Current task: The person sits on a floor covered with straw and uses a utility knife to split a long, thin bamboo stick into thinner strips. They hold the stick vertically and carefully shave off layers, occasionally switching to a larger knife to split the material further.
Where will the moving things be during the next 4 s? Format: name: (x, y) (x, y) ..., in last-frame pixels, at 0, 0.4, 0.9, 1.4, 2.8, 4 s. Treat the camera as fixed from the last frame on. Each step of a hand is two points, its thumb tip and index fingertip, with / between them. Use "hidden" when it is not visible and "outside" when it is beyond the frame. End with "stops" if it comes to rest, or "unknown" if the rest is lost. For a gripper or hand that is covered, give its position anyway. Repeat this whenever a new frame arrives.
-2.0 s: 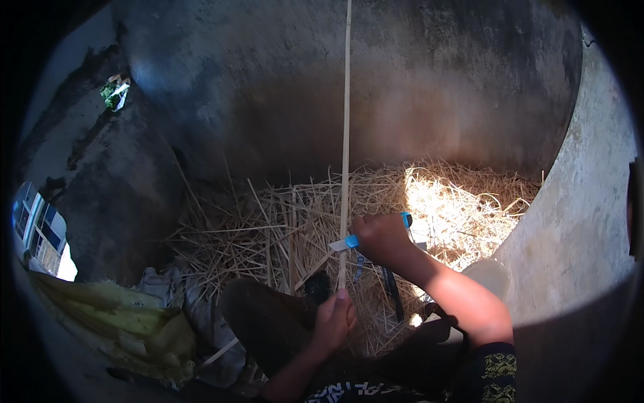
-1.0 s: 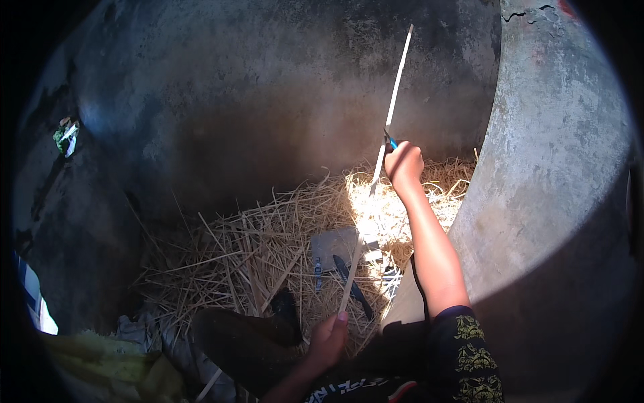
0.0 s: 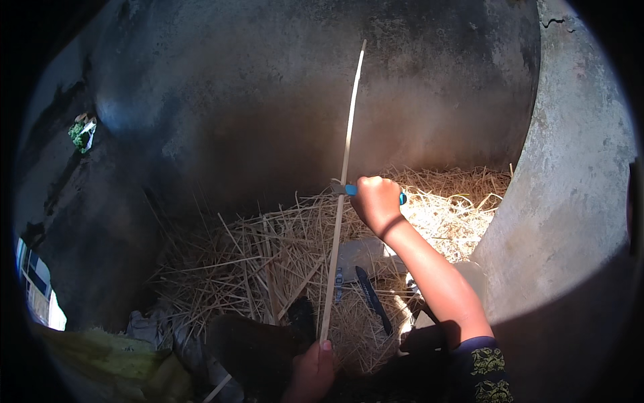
long thin bamboo strip: (339, 217) (356, 190) (294, 206) (284, 228) (312, 220) (284, 229)
blue utility knife: (368, 192) (397, 171) (329, 201) (323, 250) (333, 250) (311, 246)
left hand: (329, 347)/(332, 357) (312, 355)/(314, 363) (313, 322)/(323, 329) (299, 300)/(305, 309) (303, 316)/(306, 326) (302, 341)/(306, 352)
right hand: (364, 185)/(368, 187) (379, 157)/(385, 174) (295, 189)/(290, 197) (302, 245)/(313, 251) (325, 251)/(328, 251) (309, 240)/(312, 240)

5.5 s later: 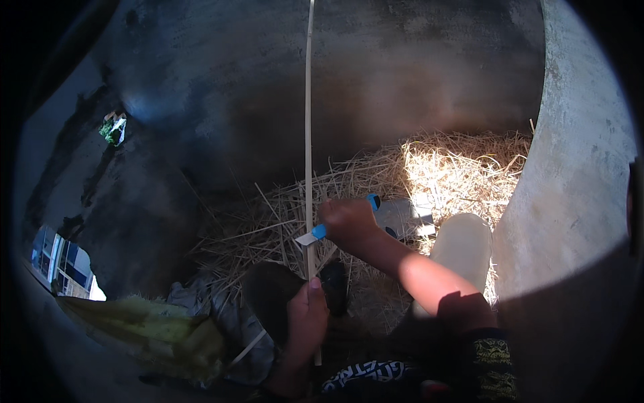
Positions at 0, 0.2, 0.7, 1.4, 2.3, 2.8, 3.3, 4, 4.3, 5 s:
long thin bamboo strip: (309, 183) (313, 179) (354, 187) (387, 197) (355, 208) (343, 193) (332, 208) (324, 208) (348, 213) (316, 216)
blue utility knife: (337, 222) (342, 212) (381, 180) (416, 135) (393, 154) (377, 161) (357, 209) (351, 218) (374, 167) (342, 193)
left hand: (315, 280)/(324, 299) (317, 269)/(326, 289) (336, 297)/(341, 316) (341, 326)/(341, 337) (324, 312)/(330, 330) (324, 268)/(333, 284) (325, 267)/(333, 283) (319, 264)/(325, 283) (343, 277)/(348, 296) (319, 274)/(325, 290)
right hand: (326, 217)/(332, 216) (333, 202)/(338, 202) (369, 178)/(373, 181) (416, 136)/(416, 142) (379, 131)/(377, 147) (352, 158)/(357, 169) (348, 209)/(352, 210) (343, 222)/(346, 220) (369, 166)/(370, 168) (333, 193)/(335, 192)

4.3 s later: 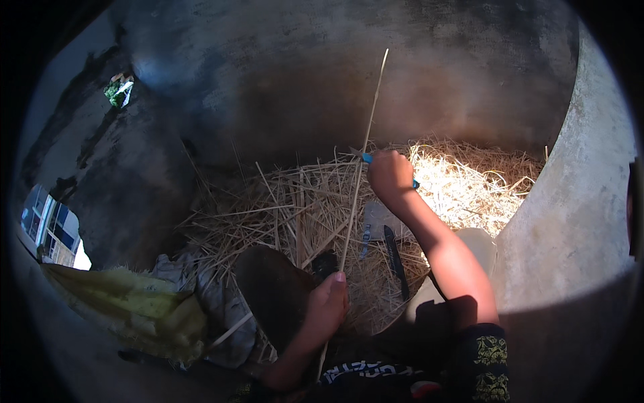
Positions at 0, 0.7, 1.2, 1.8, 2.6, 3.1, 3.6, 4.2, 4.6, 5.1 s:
long thin bamboo strip: (353, 210) (320, 209) (323, 210) (342, 203) (346, 205) (332, 204) (307, 189) (309, 189) (312, 187) (312, 194)
blue utility knife: (382, 166) (347, 188) (393, 141) (403, 141) (402, 144) (398, 145) (366, 175) (356, 190) (366, 183) (387, 174)
left hand: (341, 275)/(344, 293) (317, 269)/(321, 285) (306, 297)/(313, 315) (316, 287)/(324, 305) (320, 284)/(327, 302) (311, 274)/(318, 287) (319, 209)/(322, 211) (325, 199)/(329, 205) (329, 196)/(323, 210) (328, 197)/(324, 211)
right hand: (378, 164)/(379, 167) (339, 186)/(341, 186) (384, 139)/(391, 145) (382, 124)/(378, 127) (375, 126)/(380, 138) (371, 134)/(379, 144) (334, 174)/(349, 180) (328, 191)/(339, 197) (344, 180)/(348, 188) (363, 174)/(365, 175)

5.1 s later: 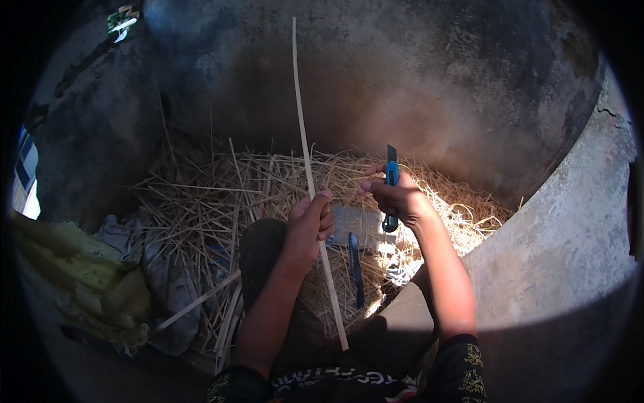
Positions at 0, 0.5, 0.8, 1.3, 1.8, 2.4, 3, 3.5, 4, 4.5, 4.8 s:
long thin bamboo strip: (311, 186) (328, 186) (330, 187) (328, 179) (337, 187) (329, 182) (326, 189) (313, 183) stops
blue utility knife: (391, 186) (389, 189) (392, 188) (387, 192) (385, 191) (379, 198) (379, 194) (378, 196) (365, 206) (356, 210) (357, 209)
left hand: (327, 193)/(319, 206) (340, 201)/(333, 211) (342, 202)/(339, 211) (337, 197)/(347, 194) (350, 206)/(355, 210) (340, 204)/(343, 208) (336, 204)/(337, 210) (330, 202)/(331, 205) stops
right hand: (369, 180)/(369, 181) (359, 189)/(362, 196) (362, 186)/(362, 185) (362, 196)/(360, 184) (360, 194)/(361, 186) (355, 204)/(355, 201) (357, 200)/(362, 203) (358, 200)/(361, 199) (341, 208)/(347, 213) stops

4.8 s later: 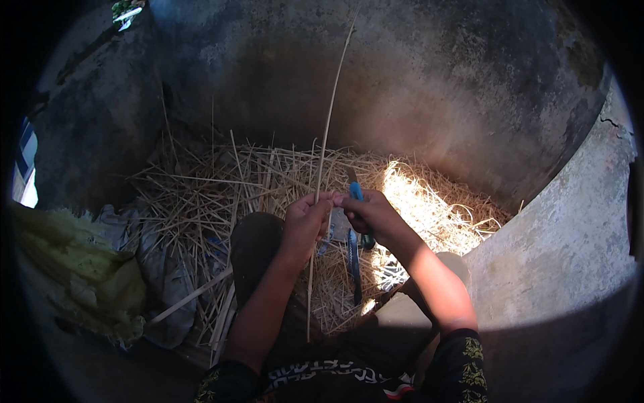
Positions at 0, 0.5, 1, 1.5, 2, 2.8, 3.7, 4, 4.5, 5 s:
long thin bamboo strip: (320, 177) (315, 179) (310, 181) (304, 177) (308, 176) (300, 178) (303, 201) (301, 197) (287, 199) (298, 196)
blue utility knife: (359, 205) (360, 205) (362, 200) (357, 203) (359, 198) (356, 200) (353, 213) (352, 213) (344, 219) (368, 204)
left hand: (330, 196)/(338, 199) (328, 199)/(333, 198) (330, 198)/(328, 197) (329, 199)/(327, 197) (333, 201)/(327, 197) (326, 197)/(325, 196) (315, 192)/(313, 204) (316, 191)/(313, 202) (301, 186)/(299, 192) (319, 190)/(317, 190)
right hand: (342, 201)/(346, 210) (340, 199)/(342, 208) (343, 193)/(342, 196) (338, 197)/(335, 198) (341, 191)/(339, 197) (339, 191)/(336, 196) (327, 211)/(325, 215) (327, 210)/(326, 213) (322, 223)/(323, 226) (347, 203)/(351, 200)

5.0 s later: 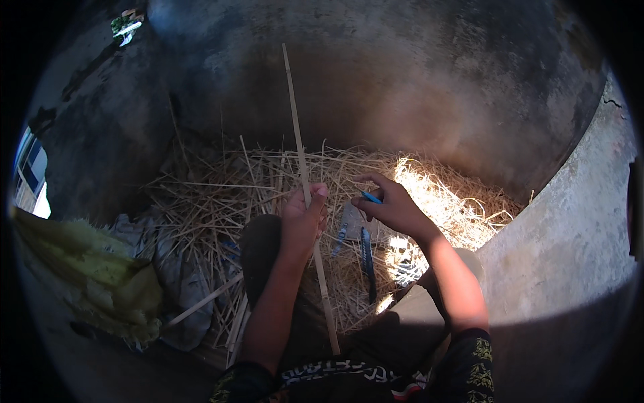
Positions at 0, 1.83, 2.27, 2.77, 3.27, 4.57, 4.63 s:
long thin bamboo strip: (307, 196) (366, 174) (354, 169) (380, 178) (405, 200) (415, 213) (418, 222)
blue utility knife: (376, 200) (390, 173) (375, 187) (403, 169) (445, 150) (480, 151) (485, 161)
left hand: (326, 189)/(325, 190) (350, 211)/(355, 223) (341, 207)/(345, 222) (354, 235)/(356, 250) (350, 299)/(348, 312) (311, 336)/(305, 345) (310, 332)/(302, 340)
right hand: (355, 201)/(359, 198) (380, 174)/(384, 163) (368, 179)/(372, 181) (398, 164)/(401, 166) (440, 149)/(442, 151) (469, 149)/(466, 155) (476, 148)/(471, 152)

